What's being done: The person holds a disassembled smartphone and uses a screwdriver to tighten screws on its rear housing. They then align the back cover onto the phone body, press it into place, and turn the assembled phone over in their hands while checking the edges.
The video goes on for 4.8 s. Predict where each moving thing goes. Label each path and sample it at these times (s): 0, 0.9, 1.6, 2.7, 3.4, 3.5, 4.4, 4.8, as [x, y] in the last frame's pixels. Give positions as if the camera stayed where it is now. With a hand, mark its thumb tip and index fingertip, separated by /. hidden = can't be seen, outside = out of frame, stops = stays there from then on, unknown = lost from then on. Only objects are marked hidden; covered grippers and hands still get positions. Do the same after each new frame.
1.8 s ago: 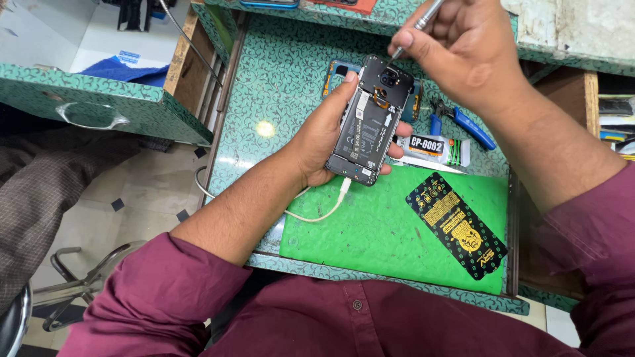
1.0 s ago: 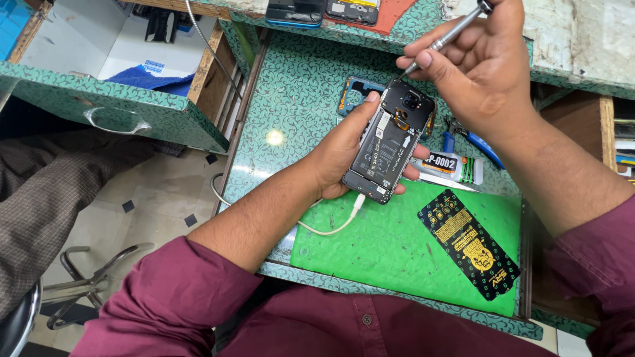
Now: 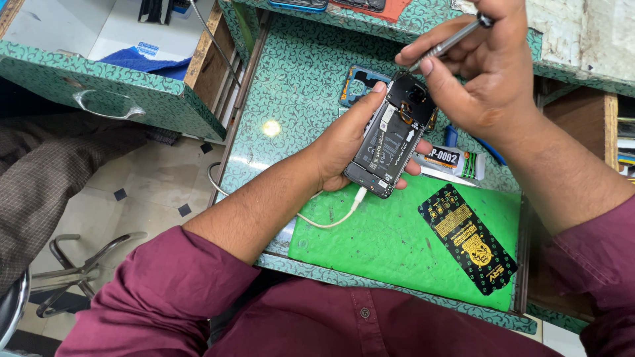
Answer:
silver precision screwdriver: [449, 43] [450, 43] [452, 38] [455, 39] [458, 35] [460, 32] [466, 24] [462, 31]
right hand: [428, 66]/[466, 2] [428, 58]/[449, 13] [435, 52]/outside [442, 57]/outside [438, 55]/outside [433, 53]/outside [444, 37]/outside [435, 48]/outside

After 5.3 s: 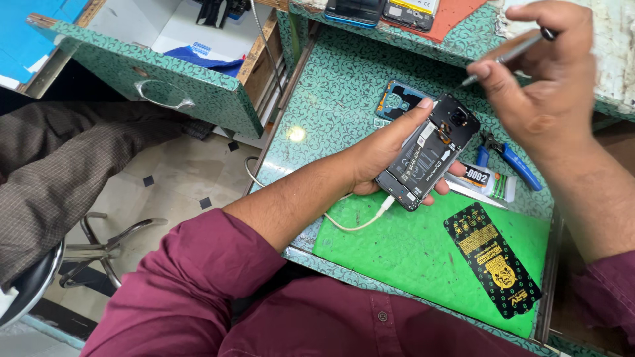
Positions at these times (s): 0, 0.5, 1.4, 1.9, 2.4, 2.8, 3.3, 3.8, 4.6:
silver precision screwdriver: [508, 57] [506, 60] [512, 58] [514, 54] [518, 45] [526, 41] [513, 53] [508, 56] [511, 48]
black motherboard cover plate: [456, 119] [457, 120] [457, 118] [459, 115] [455, 111] stops
right hand: [483, 63]/[521, 11] [499, 55]/[528, 5] [491, 64]/[534, 14] [498, 64]/[545, 7] [491, 59]/outside [504, 52]/outside [488, 67]/[547, 6] [491, 58]/[538, 5] [493, 60]/[514, 18]

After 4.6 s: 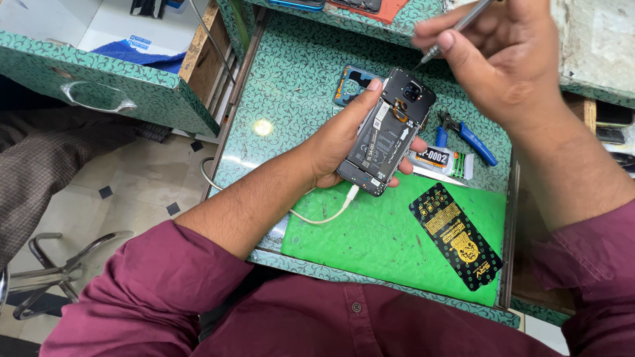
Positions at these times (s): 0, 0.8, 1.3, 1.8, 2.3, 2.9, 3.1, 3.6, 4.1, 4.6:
opened black smartphone: [386, 132] [384, 128] [379, 120] [379, 122] stops
silver precision screwdriver: [458, 27] [459, 28] [463, 26] [458, 32] [454, 32] [453, 32] [451, 30] [450, 29] [444, 37] [449, 34]
black motherboard cover plate: [409, 93] [405, 90] [397, 80] [397, 82] [395, 83] [393, 81] stops
left hand: [373, 80]/[419, 114] [368, 77]/[417, 110] [357, 69]/[412, 96] [357, 69]/[413, 96] [357, 71]/[410, 98] [355, 70]/[406, 96] [355, 70]/[408, 96] [351, 68]/[404, 92] stops
right hand: [443, 39]/outside [432, 35]/outside [443, 26]/[452, 24] [434, 43]/[448, 22] [438, 37]/[441, 22] [427, 36]/[429, 32] [445, 44]/[433, 33] [431, 35]/[433, 29] [443, 27]/[442, 22] [429, 42]/[434, 27]

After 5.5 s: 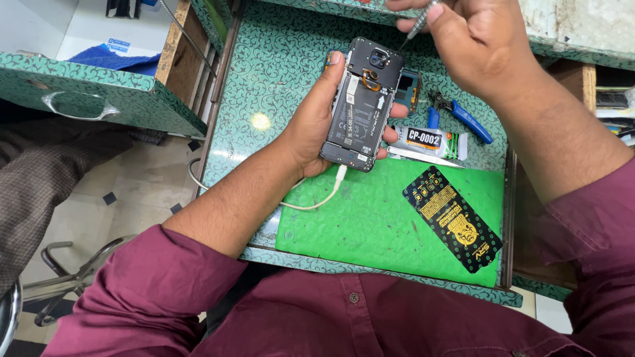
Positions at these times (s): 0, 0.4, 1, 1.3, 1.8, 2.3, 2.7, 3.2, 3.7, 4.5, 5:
opened black smartphone: [362, 105] [361, 103] [358, 98] [359, 98] [361, 107] [328, 150] [328, 145] [327, 145] [327, 144] [327, 146] [321, 136]
silver precision screwdriver: [425, 15] [428, 11] [424, 22] [420, 27] [432, 11] [391, 81] [365, 107] [367, 106] [375, 100] [379, 85] [410, 39]
white charging cable: [310, 208] [310, 207] [309, 205] [309, 205] [299, 209] [248, 205] [248, 198] [247, 198] [248, 197] [247, 197] [243, 192]
black motherboard cover plate: [375, 60] [375, 58] [371, 52] [371, 52] [382, 66] [368, 127] [369, 126] [368, 126] [368, 120] [372, 127] [393, 92]
left hand: [334, 53]/[391, 74] [332, 51]/[391, 74] [326, 50]/[389, 66] [325, 48]/[387, 66] [335, 49]/[393, 84] [345, 94]/[360, 144] [338, 70]/[360, 139] [335, 75]/[359, 143] [337, 72]/[359, 137] [341, 74]/[368, 128] [329, 60]/[359, 128]
right hand: [426, 6]/[411, 3] [422, 13]/[421, 3] outside [425, 1]/[416, 4] [425, 26]/[404, 17] [378, 108]/[363, 86] [366, 157]/[346, 97] [366, 158]/[347, 98] [369, 133]/[357, 94] [363, 105]/[361, 98] [387, 54]/[381, 60]

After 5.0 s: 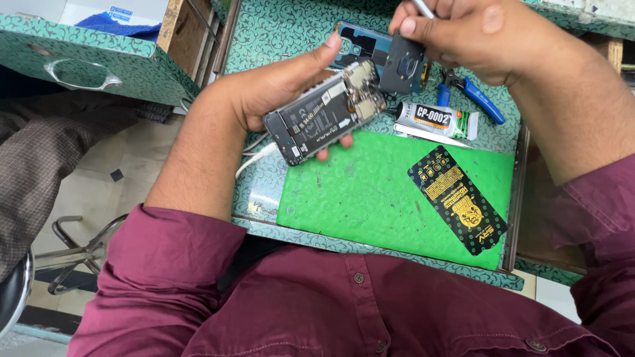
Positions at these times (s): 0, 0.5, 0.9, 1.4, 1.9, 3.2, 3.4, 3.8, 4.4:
opened black smartphone: [325, 112] [316, 56] [335, 45] [331, 40] [307, 42] [303, 33] [296, 30] [335, 50] [343, 60]
silver precision screwdriver: [424, 9] [411, 29] [416, 27] [411, 21] [389, 53] [371, 75] [373, 65] [440, 9] [421, 24]
white charging cable: [245, 165] [251, 163] [269, 158] [293, 141] [292, 136] [329, 143] [316, 126] [199, 144] [199, 144]
black motherboard cover plate: [403, 65] [389, 75] [394, 74] [393, 74] [393, 74] [393, 74] [393, 74] [393, 74] hidden
left hand: [336, 29]/[366, 106] outside/[352, 30] outside/[364, 16] outside/[353, 14] outside outside/[290, 2] outside [319, 12]/[372, 7] [322, 37]/[364, 72]
right hand: [398, 25]/[392, 33] [386, 43]/[380, 49] [393, 38]/[388, 38] [381, 45]/[394, 41] [361, 79]/[365, 78] [344, 101]/[355, 100] [351, 91]/[357, 84] [392, 22]/[395, 18] [373, 48]/[381, 34]

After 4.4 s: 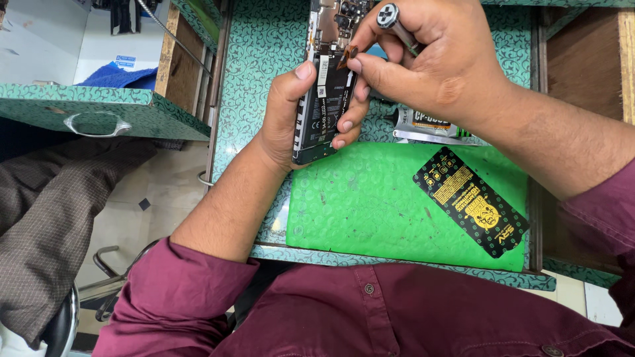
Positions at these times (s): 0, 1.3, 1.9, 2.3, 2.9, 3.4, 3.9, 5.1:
opened black smartphone: [330, 77] [330, 86] [333, 90] [336, 91] [334, 95] [339, 90] [334, 87] [346, 92]
silver precision screwdriver: [402, 32] [404, 43] [398, 50] [406, 50] [404, 51] [410, 64] [419, 117] [429, 30]
left hand: [305, 60]/[354, 85] [321, 67]/[363, 101] [336, 73]/[360, 86] [334, 77]/[366, 98] [336, 86]/[371, 63] [328, 75]/[367, 94] [303, 62]/[368, 72] [315, 94]/[375, 99]
right hand: [357, 62]/[363, 48] [355, 61]/[362, 51] [359, 68]/[368, 57] [356, 70]/[366, 56] [354, 73]/[363, 63] [358, 79]/[376, 72] [361, 107]/[377, 96] [383, 53]/[391, 36]

